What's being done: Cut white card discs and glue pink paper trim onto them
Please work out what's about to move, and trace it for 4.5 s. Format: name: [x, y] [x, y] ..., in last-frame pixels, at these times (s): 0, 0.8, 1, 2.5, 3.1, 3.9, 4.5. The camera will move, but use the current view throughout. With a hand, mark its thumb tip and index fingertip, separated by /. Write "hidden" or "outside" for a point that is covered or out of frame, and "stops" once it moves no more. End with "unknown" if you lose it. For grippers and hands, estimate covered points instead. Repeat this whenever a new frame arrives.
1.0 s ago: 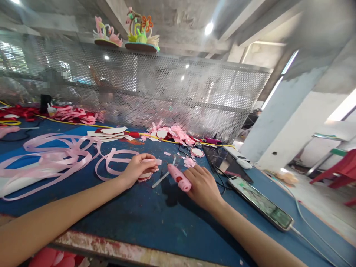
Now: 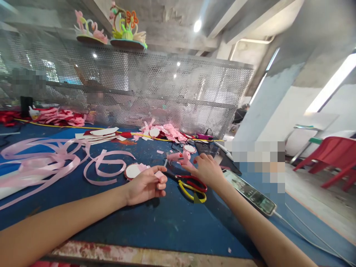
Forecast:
pink ribbon flower on white card disc: [134, 171] [134, 171] [135, 171] [151, 169] [151, 170] [148, 168] [148, 167]
short pink ribbon strip: [160, 175] [176, 173] [179, 163] [164, 179] [164, 180] [166, 180] [163, 178]
left hand: [165, 177]/[166, 170] [154, 171]/[151, 174] [138, 167]/[128, 168] [158, 178]/[159, 161] [159, 181]/[159, 162] [156, 176]/[156, 161] [155, 175]/[155, 159]
right hand: [184, 164]/[194, 165] [178, 168]/[179, 173] [180, 162]/[182, 166] [169, 179]/[175, 181] [169, 180]/[174, 183] [171, 176]/[176, 177] [172, 178]/[174, 179]

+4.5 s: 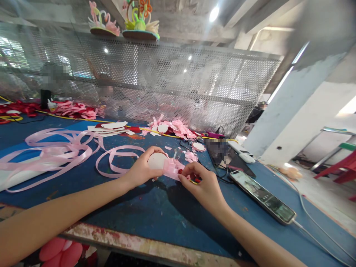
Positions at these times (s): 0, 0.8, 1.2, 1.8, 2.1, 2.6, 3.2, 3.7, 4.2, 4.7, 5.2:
pink ribbon flower on white card disc: [158, 162] [158, 163] [158, 163] [158, 162] [157, 162] [157, 162] [170, 169] [170, 178] [169, 188] [171, 191] [171, 191]
short pink ribbon strip: [172, 174] [172, 174] [172, 175] [174, 178] [175, 173] [175, 173] [184, 168] [192, 166] [188, 171] [187, 175] [187, 176]
left hand: [164, 170]/[164, 155] [164, 172]/[165, 156] [164, 170]/[165, 156] [163, 170]/[164, 156] [163, 171]/[163, 155] [162, 170]/[163, 155] [164, 172]/[175, 159] [164, 172]/[172, 159] [168, 178]/[169, 180] [167, 186]/[171, 185] [170, 187]/[171, 185]
right hand: [181, 176]/[184, 177] [182, 175]/[183, 177] [181, 176]/[183, 177] [182, 171]/[185, 175] [188, 165]/[187, 175] [189, 165]/[188, 173] [180, 179]/[175, 181] [187, 178]/[182, 181] [184, 183]/[181, 179] [186, 183]/[183, 184] [186, 184]/[182, 186]

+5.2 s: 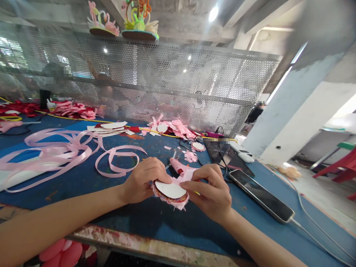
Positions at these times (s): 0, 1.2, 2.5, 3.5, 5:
pink ribbon flower on white card disc: [170, 191] [171, 193] [170, 194] [167, 160] [172, 195]
left hand: [169, 187]/[171, 184] [171, 186]/[170, 184] [170, 185]/[170, 185] [168, 169]/[165, 156] [169, 181]/[180, 164]
right hand: [185, 183]/[182, 185] [185, 185]/[180, 187] [182, 187]/[184, 172] [183, 178]/[189, 163] [182, 169]/[182, 168]

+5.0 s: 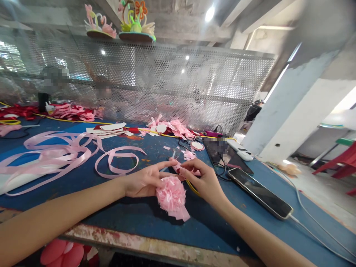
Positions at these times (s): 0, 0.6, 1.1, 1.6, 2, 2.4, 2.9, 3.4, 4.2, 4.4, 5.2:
pink ribbon flower on white card disc: [171, 194] [168, 189] [169, 188] [168, 184] [168, 188] [168, 189] [169, 183] [171, 180] [169, 170] [170, 170] [163, 159]
left hand: [168, 181]/[178, 163] [170, 174]/[171, 160] [173, 173]/[170, 164] [171, 171]/[167, 161] [171, 175]/[168, 164] [173, 174]/[168, 165] [173, 172]/[167, 164] [175, 174]/[179, 171] [166, 161]/[169, 158] [169, 166]/[169, 157] [152, 146]/[160, 153]
right hand: [181, 168]/[181, 167] [175, 183]/[168, 178] [176, 181]/[175, 184] [176, 181]/[174, 185] [175, 185]/[172, 190] [173, 183]/[172, 187] [174, 179]/[174, 181] [174, 178]/[175, 178] [178, 170]/[179, 175] [178, 169]/[180, 175] [197, 153]/[196, 162]

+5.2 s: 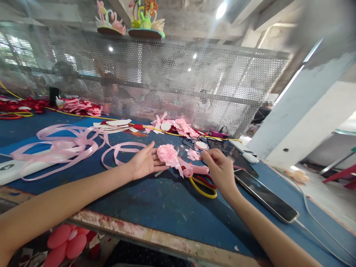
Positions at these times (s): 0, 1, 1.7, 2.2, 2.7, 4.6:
pink ribbon flower on white card disc: [168, 156] [144, 133] [153, 143] [148, 149] [154, 162] [154, 162]
red and yellow scissors: [203, 186] [203, 186] [203, 186] [203, 186] [203, 186] [224, 169]
left hand: [158, 142]/[165, 149] [145, 133]/[143, 128] [151, 141]/[151, 137] [152, 144]/[153, 146] [146, 144]/[142, 147] [149, 183]/[138, 174]
right hand: [203, 152]/[201, 160] [201, 153]/[203, 160] [214, 147]/[213, 152] [216, 148]/[214, 151] [207, 159]/[209, 164] [211, 185]/[212, 178]

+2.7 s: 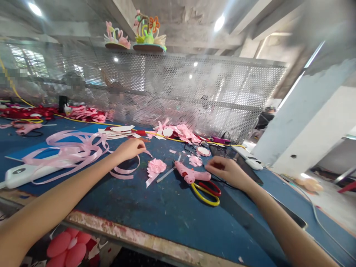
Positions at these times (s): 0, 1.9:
red and yellow scissors: [205, 191] [225, 175]
long pink satin ribbon: [125, 165] [120, 159]
left hand: [148, 149]/[144, 153] [151, 187]/[140, 179]
right hand: [208, 165]/[210, 170] [212, 190]/[213, 183]

